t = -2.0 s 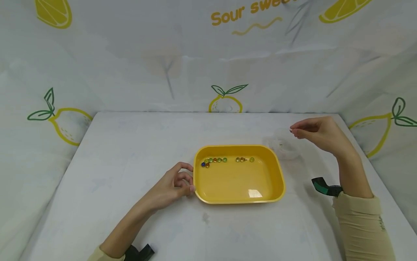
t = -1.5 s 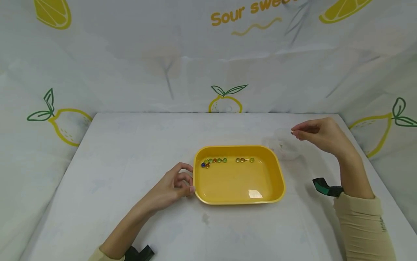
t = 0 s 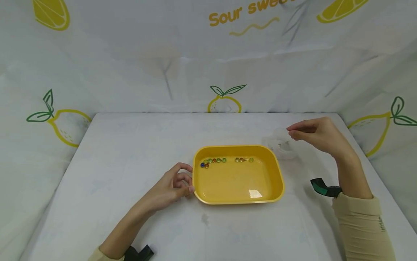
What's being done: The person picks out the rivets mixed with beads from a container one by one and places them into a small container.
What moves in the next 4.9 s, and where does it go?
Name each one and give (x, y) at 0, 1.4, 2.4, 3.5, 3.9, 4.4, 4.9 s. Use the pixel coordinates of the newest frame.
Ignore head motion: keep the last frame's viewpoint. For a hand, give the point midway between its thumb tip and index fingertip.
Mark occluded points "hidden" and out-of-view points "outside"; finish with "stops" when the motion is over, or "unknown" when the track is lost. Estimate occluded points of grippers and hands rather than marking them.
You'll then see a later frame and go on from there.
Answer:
right hand: (295, 133) (260, 152) (248, 162) (250, 167) stops

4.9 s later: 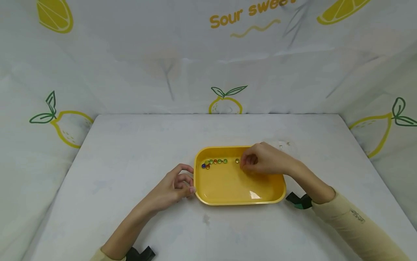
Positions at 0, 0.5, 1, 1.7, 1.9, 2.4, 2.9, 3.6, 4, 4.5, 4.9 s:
small metal rivet: hidden hidden (255, 154) (269, 148) (273, 146) (285, 141) (292, 139) (292, 140) (291, 141) (290, 142) hidden
right hand: (250, 169) (254, 164) (261, 159) (276, 151) (280, 148) (293, 143) (298, 141) (298, 142) (297, 143) (296, 143) (292, 144)

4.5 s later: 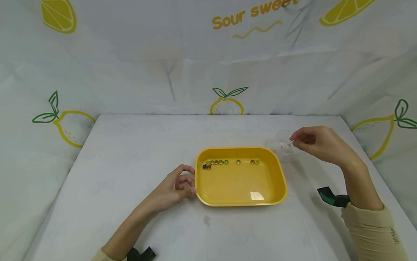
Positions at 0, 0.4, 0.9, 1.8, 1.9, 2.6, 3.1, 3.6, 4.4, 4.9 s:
right hand: (298, 144) (294, 145) (284, 147) (255, 152) (252, 152) (238, 155) (226, 162) (217, 167) stops

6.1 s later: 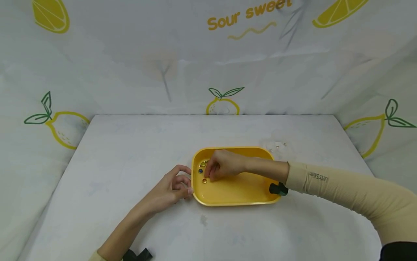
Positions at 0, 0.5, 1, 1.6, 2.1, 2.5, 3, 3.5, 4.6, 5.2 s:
small metal rivet: hidden hidden hidden (209, 169) (215, 166) (226, 160) (244, 149) (257, 144) (285, 135) (285, 137)
right hand: (213, 180) (216, 181) (214, 176) (214, 171) (221, 168) (233, 164) (251, 153) (266, 148) (294, 137) (294, 139)

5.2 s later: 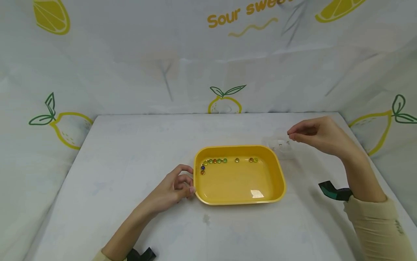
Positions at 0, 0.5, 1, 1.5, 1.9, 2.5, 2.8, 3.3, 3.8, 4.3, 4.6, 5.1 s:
right hand: (297, 137) (295, 138) (294, 140) (295, 139) (294, 138) (288, 137) (280, 138) (265, 143) (247, 147) (235, 154) (230, 157) (225, 163)

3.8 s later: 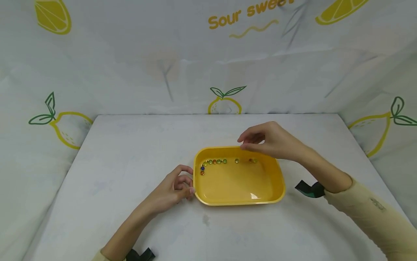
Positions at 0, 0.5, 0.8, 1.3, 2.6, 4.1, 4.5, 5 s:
right hand: (247, 148) (235, 155) (230, 158) (225, 163) (228, 169) (230, 172) (228, 168) (227, 166)

